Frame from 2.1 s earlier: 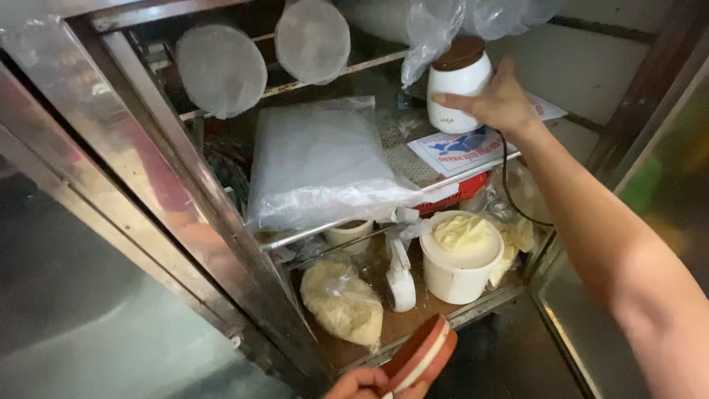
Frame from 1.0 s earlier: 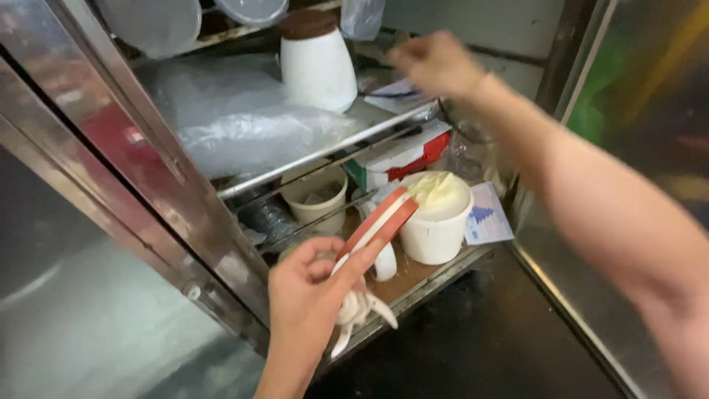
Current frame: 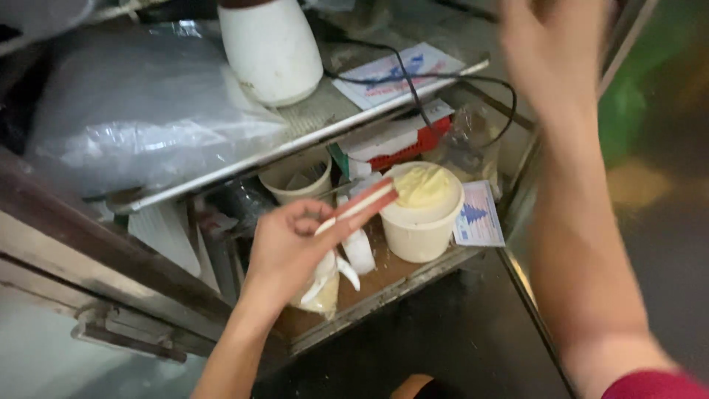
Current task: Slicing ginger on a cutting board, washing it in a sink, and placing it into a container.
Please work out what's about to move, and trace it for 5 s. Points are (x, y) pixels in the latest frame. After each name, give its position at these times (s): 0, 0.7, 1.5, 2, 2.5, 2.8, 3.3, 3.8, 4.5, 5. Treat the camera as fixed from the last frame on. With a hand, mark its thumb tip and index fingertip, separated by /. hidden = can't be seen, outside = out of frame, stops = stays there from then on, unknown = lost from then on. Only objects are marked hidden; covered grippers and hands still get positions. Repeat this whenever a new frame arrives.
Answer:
white chopper motor with brown top: (269, 47) (269, 47) (274, 36) outside (383, 42) (365, 8) stops
round reddish-brown chopper lid: (360, 206) (359, 201) (366, 207) (353, 208) (353, 205) (348, 209) (350, 207) (356, 206) (378, 251) (45, 244)
white chopper blade spindle: (329, 272) (324, 276) (319, 279) (310, 274) (312, 274) (311, 275) (325, 266) (324, 269) (325, 369) outside
white card with blue print: (475, 214) (511, 175) (418, 73) (418, 73) hidden hidden hidden hidden hidden hidden
left hand: (348, 227)/(334, 223) (348, 228)/(335, 221) (351, 232)/(338, 223) (338, 231)/(327, 222) (338, 229)/(325, 222) (339, 230)/(323, 224) (348, 222)/(331, 222) (350, 222)/(331, 221) (379, 316)/(337, 278) outside

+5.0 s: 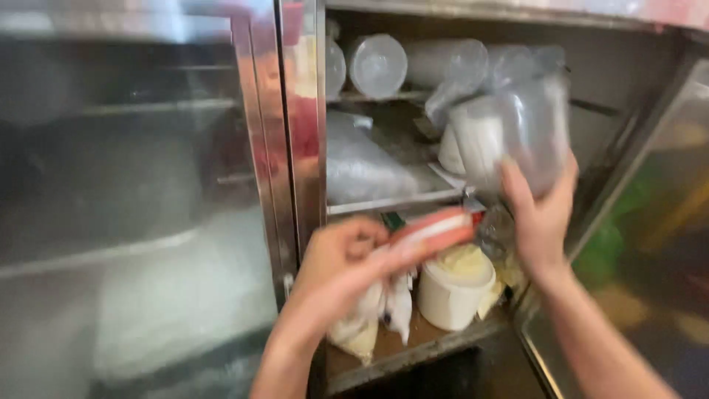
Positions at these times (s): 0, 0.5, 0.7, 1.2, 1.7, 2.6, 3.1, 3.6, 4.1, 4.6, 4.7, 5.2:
round reddish-brown chopper lid: (430, 235) (251, 42) outside hidden outside outside outside stops
white chopper blade spindle: (371, 301) outside hidden hidden hidden outside outside outside outside stops
clear plastic chopper bowl: (514, 135) outside hidden outside outside outside outside outside outside outside outside outside
left hand: (407, 252)/(395, 247) (114, 117)/(136, 142) unknown
right hand: (508, 170)/(548, 135) outside unknown

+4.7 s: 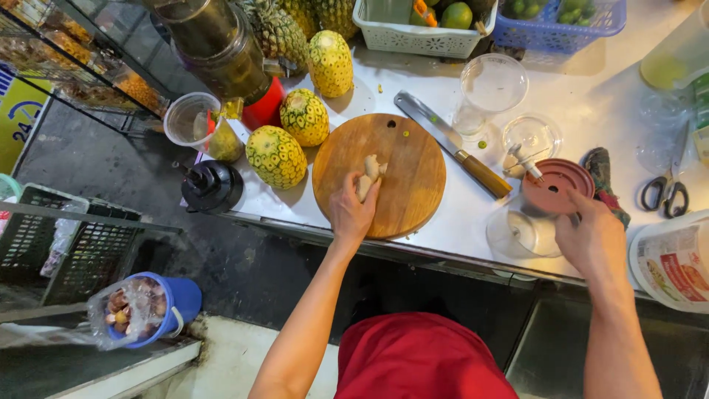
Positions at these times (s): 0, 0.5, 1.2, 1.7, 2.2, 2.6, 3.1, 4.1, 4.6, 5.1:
knife with wooden handle: (452, 144) (452, 141) (429, 147) (392, 194) (393, 193) (398, 190) (396, 190) (403, 203) (402, 197) (390, 200)
knobbly ginger root pieces: (369, 177) (376, 177) (376, 173) (379, 172) (378, 171) (381, 177) (381, 177) (384, 171) (404, 162) (404, 162)
left hand: (379, 186)/(361, 175) (381, 193)/(364, 170) (374, 193)/(371, 190) (374, 197)/(369, 183) (378, 200)/(370, 181) (379, 198)/(371, 180) (380, 193)/(372, 180) (377, 192)/(371, 179) (373, 194)/(367, 178) (373, 193)/(371, 184)
right hand: (562, 213)/(564, 191) (467, 185)/(482, 147) (429, 202)/(438, 171) (408, 228)/(411, 215) (410, 224)/(413, 211) (414, 223)/(417, 210) (413, 223)/(415, 210) (415, 229)/(415, 216) (416, 227)/(419, 215) (406, 232)/(409, 218)

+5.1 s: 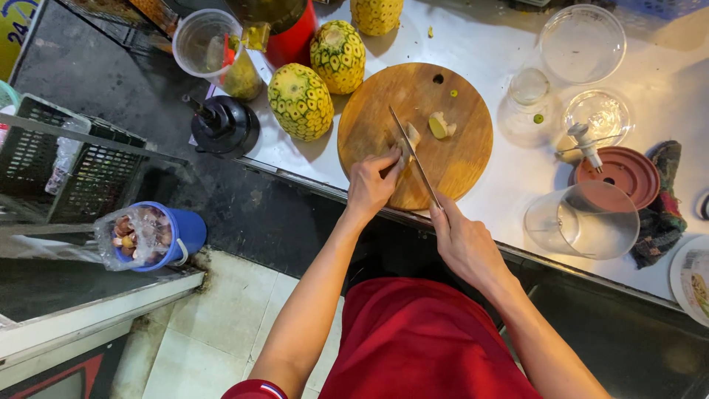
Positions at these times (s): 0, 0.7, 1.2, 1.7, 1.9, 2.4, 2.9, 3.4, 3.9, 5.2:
white chopper blade spindle: (584, 145) (584, 145) (584, 145) (584, 145) (584, 145) (584, 145) (584, 145) (584, 145) (584, 145) (681, 149)
knife with wooden handle: (422, 175) (429, 176) (469, 123) (463, 141) stops
knobbly ginger root pieces: (441, 126) (441, 126) (441, 126) (441, 126) (439, 140) (478, 155) (546, 190) (535, 196) (590, 222) hidden
cut chunk of ginger: (397, 155) (379, 137) (434, 125) (592, 174) (618, 198) (662, 238) (703, 229) (697, 192) (688, 208) hidden
left hand: (401, 162)/(399, 150) (378, 150)/(371, 137) (420, 134)/(420, 118) (443, 150)/(421, 122) (457, 154)/(435, 122) (503, 163)/(487, 137) (549, 160)/(568, 166) (564, 176)/(570, 165) (574, 207)/(577, 178) (559, 228)/(557, 218)
right hand: (435, 214)/(439, 196) (449, 211)/(448, 196) (467, 169)/(479, 138) (544, 188)/(588, 140) (575, 212)/(610, 169) (614, 247)/(636, 215) (640, 238)/(659, 199) (643, 200)/(674, 174) (643, 216)/(676, 195) (685, 168)/(692, 173)

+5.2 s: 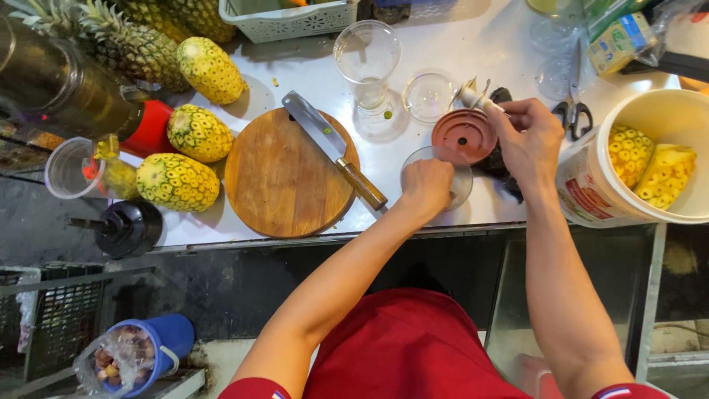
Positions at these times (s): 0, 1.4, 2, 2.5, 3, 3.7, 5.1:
white chopper blade spindle: (476, 98) (427, 190) (424, 193) (416, 199) hidden hidden hidden
knobbly ginger root pieces: hidden (356, 188) (335, 184) (305, 213) (183, 282) outside outside
cut chunk of ginger: hidden (461, 92) (461, 92) (468, 92) (265, 140) outside hidden
left hand: (443, 195)/(439, 187) (338, 171)/(364, 173) (312, 160)/(346, 169) (280, 188)/(308, 184) (146, 273)/(158, 247) outside outside
right hand: (491, 110)/(503, 111) (429, 187)/(435, 177) (422, 191)/(429, 180) (463, 96)/(469, 80) (290, 130)/(274, 107) outside outside

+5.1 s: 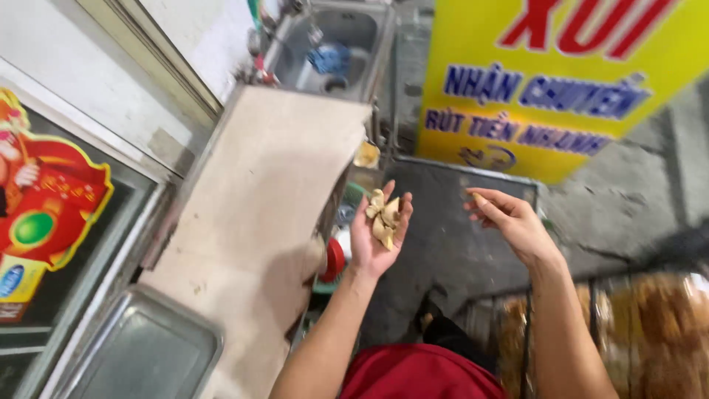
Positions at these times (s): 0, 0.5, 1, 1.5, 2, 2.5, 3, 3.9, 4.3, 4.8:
knobbly ginger root pieces: (383, 217) (373, 104) (351, 60) (343, 67) (340, 61) (336, 54) (344, 64) (357, 79) (344, 80) hidden
left hand: (365, 196)/(390, 182) (351, 98)/(364, 86) (337, 57)/(344, 44) (327, 66)/(334, 55) (336, 58)/(341, 52) (326, 64)/(337, 52) (340, 70)/(347, 57) (349, 72)/(355, 69) (334, 74)/(341, 70) (305, 78)/(302, 84)
right hand: (482, 200)/(469, 192) (422, 65)/(414, 71) outside outside (339, 59)/(335, 51) (338, 48)/(333, 46) (336, 43)/(336, 45) outside outside (302, 71)/(300, 87)

